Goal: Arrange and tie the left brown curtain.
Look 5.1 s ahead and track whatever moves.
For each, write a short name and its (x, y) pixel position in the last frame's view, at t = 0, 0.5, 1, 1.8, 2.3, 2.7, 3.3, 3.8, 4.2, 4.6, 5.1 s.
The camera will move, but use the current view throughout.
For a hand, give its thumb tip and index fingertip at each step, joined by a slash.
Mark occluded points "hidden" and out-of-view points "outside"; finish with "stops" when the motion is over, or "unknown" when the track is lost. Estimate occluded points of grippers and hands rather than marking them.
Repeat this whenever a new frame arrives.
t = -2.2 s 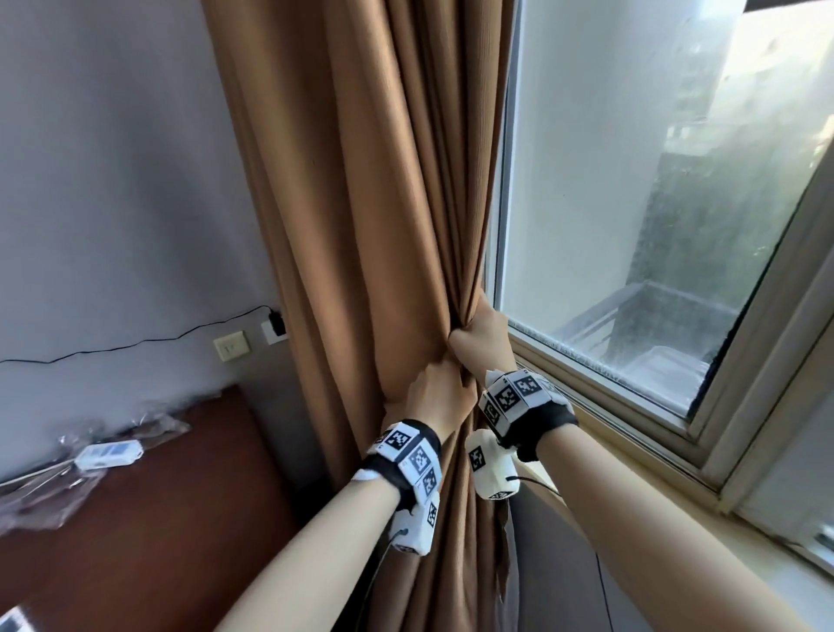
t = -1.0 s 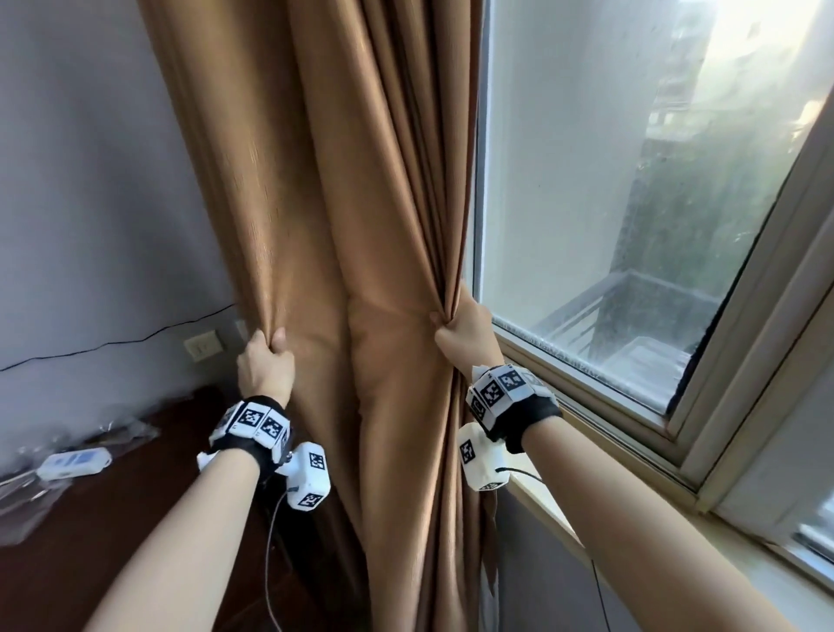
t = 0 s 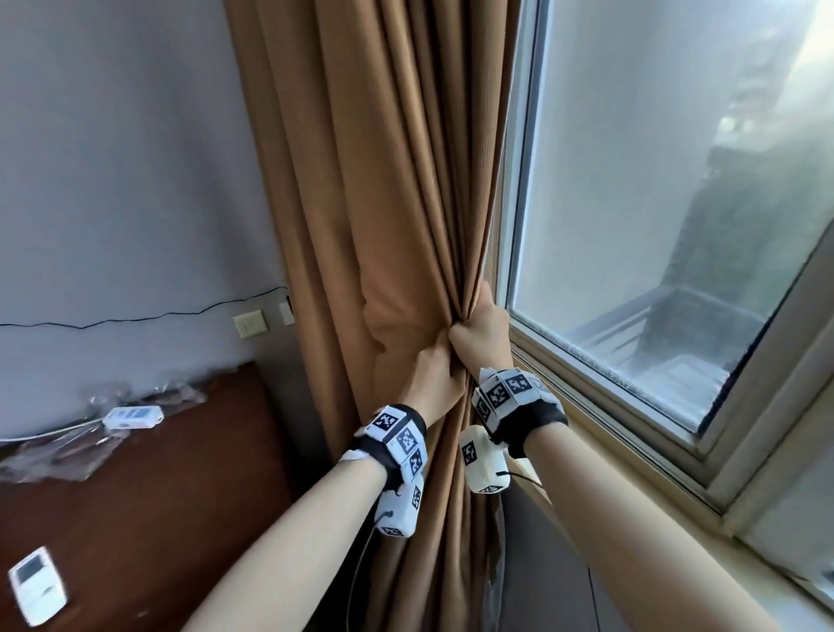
brown curtain: (397, 267) (402, 261) (400, 265) (366, 301) (378, 297) (387, 294) (385, 293) (395, 308) (400, 296) (396, 291) (390, 296)
left hand: (461, 359)/(455, 331) (439, 361)/(450, 362) (366, 308)/(347, 314) (255, 372)/(256, 390) (443, 392)/(442, 387) (469, 397)/(463, 378) (303, 332)/(254, 313) (355, 338)/(335, 353) (451, 380)/(441, 380) (471, 396)/(460, 385) (339, 360)/(331, 348)
right hand: (465, 327)/(463, 305) (457, 324)/(461, 291) (451, 320)/(460, 293) (441, 329)/(449, 307) (437, 344)/(440, 320) (423, 333)/(450, 304) (445, 339)/(450, 308) (452, 340)/(456, 301) (445, 340)/(454, 316) (409, 319)/(447, 314) (459, 339)/(458, 305)

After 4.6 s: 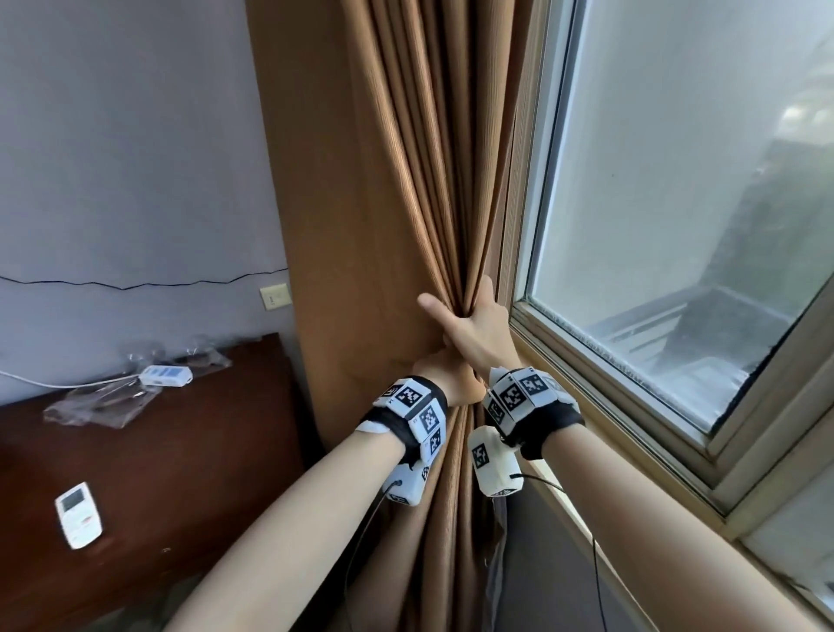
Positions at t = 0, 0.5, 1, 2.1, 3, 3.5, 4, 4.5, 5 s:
brown curtain: (410, 267) (404, 272) (412, 277) (407, 258) (401, 269) (404, 272) (394, 285) (415, 268) (416, 266)
left hand: (478, 375)/(468, 365) (354, 333)/(347, 321) (336, 306)/(316, 299) (462, 372)/(461, 362) (308, 316)/(275, 282) (334, 296)/(323, 289) (330, 323)/(316, 341) (454, 378)/(452, 370) (463, 380)/(465, 367)
right hand: (419, 293)/(458, 293) (469, 319)/(470, 285) (467, 314)/(473, 284) (453, 310)/(465, 288) (461, 328)/(467, 292) (461, 324)/(469, 289) (453, 327)/(458, 288) (458, 330)/(465, 300) (426, 309)/(463, 289)

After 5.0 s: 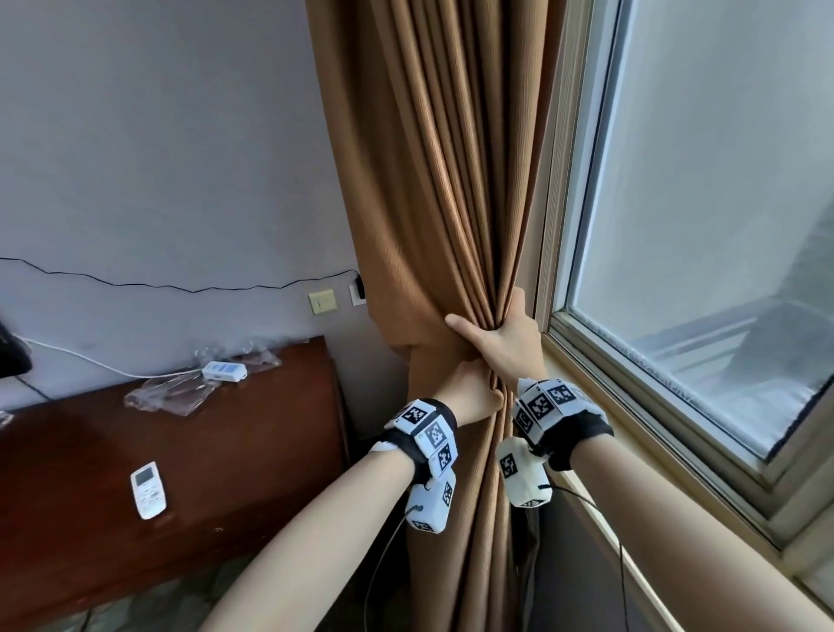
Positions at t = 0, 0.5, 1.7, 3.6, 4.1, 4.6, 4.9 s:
brown curtain: (450, 274) (456, 272) (459, 258) (445, 251) (424, 246) stops
brown fabric tieback strap: hidden hidden (484, 450) (417, 404) (382, 390) (350, 427) (392, 375)
left hand: (493, 386)/(497, 373) (416, 307)/(396, 293) (489, 289)/(453, 277) (458, 299)/(438, 288) (433, 304)/(425, 310) (442, 304)/(431, 305) (454, 304)/(440, 298)
right hand: (457, 315)/(495, 297) (491, 338)/(494, 296) (472, 346)/(481, 329) (432, 384)/(448, 363) (402, 374)/(410, 353) (413, 342)/(457, 303) (447, 349)/(461, 317)

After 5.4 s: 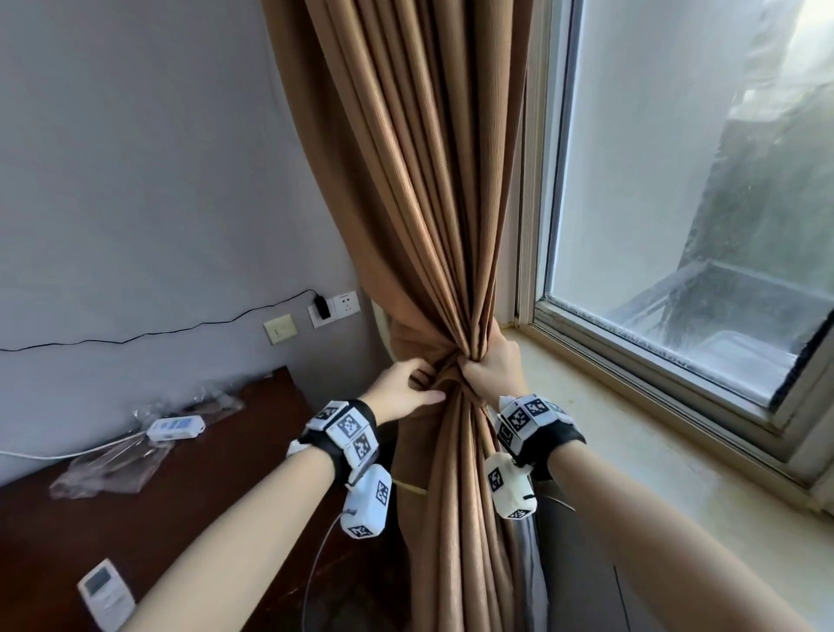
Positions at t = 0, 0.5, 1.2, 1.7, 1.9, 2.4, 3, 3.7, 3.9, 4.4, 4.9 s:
brown curtain: (437, 274) (444, 274) (443, 265) (441, 269) (435, 269) (441, 263) (465, 246) (453, 257) (456, 243) (450, 237) (449, 252)
brown fabric tieback strap: (437, 384) (441, 383) (432, 379) (433, 373) (433, 372) (450, 377) (477, 358) (472, 370) (478, 375) (482, 378) (473, 383)
left hand: (444, 401)/(436, 382) (435, 382)/(448, 384) (418, 366)/(427, 364) (395, 353)/(392, 362) (387, 347)/(380, 340) (423, 314)/(410, 314) (487, 333)/(479, 321) (469, 327)/(459, 312) (473, 330)/(463, 316) stops
right hand: (468, 358)/(470, 318) (474, 361)/(472, 329) (465, 363)/(477, 325) (453, 363)/(472, 322) (450, 366)/(470, 325) (451, 369)/(468, 330) (471, 344)/(478, 317) (533, 331)/(507, 308) (508, 335)/(479, 323) (514, 308)/(498, 334) (502, 353)/(495, 373)

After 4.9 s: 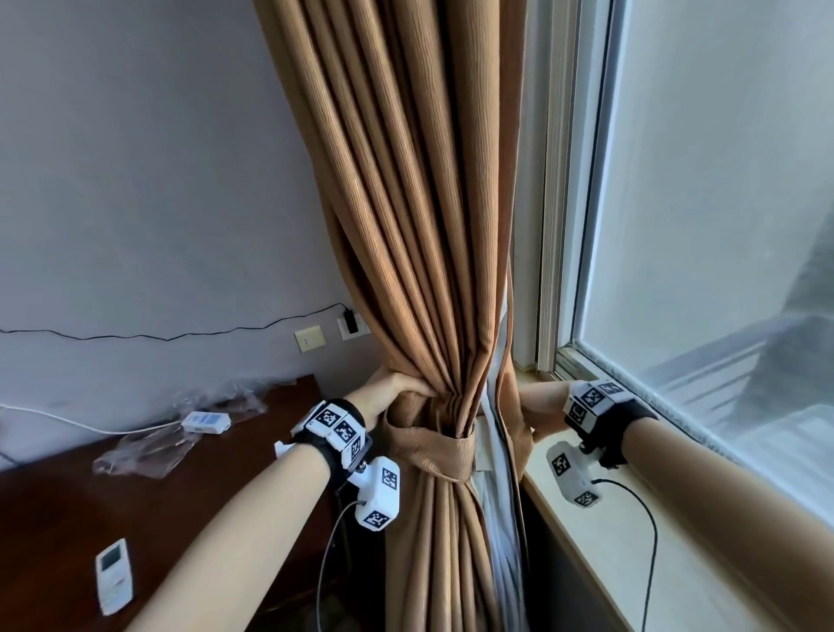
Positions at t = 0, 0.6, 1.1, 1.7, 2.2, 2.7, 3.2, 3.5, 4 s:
brown curtain: (430, 300) (426, 294) (435, 302) (430, 314) (436, 320) (441, 306) (435, 307) stops
brown fabric tieback strap: (434, 452) (441, 448) (454, 440) (461, 460) (474, 458) (477, 455) (478, 441) stops
left hand: (438, 397)/(439, 374) (436, 395)/(437, 370) (451, 378)/(444, 354) (431, 405)/(417, 396) (472, 431)/(463, 443) (499, 445)/(465, 419) (480, 424)/(441, 405) (474, 422)/(435, 400) (482, 424)/(443, 401)
right hand: (489, 414)/(481, 433) (527, 381)/(538, 379) (507, 469)/(491, 448) (507, 482)/(498, 482) (499, 460)/(506, 459) (504, 445)/(500, 467) (479, 443)/(495, 415) (476, 440)/(492, 436) (478, 465)/(488, 445)

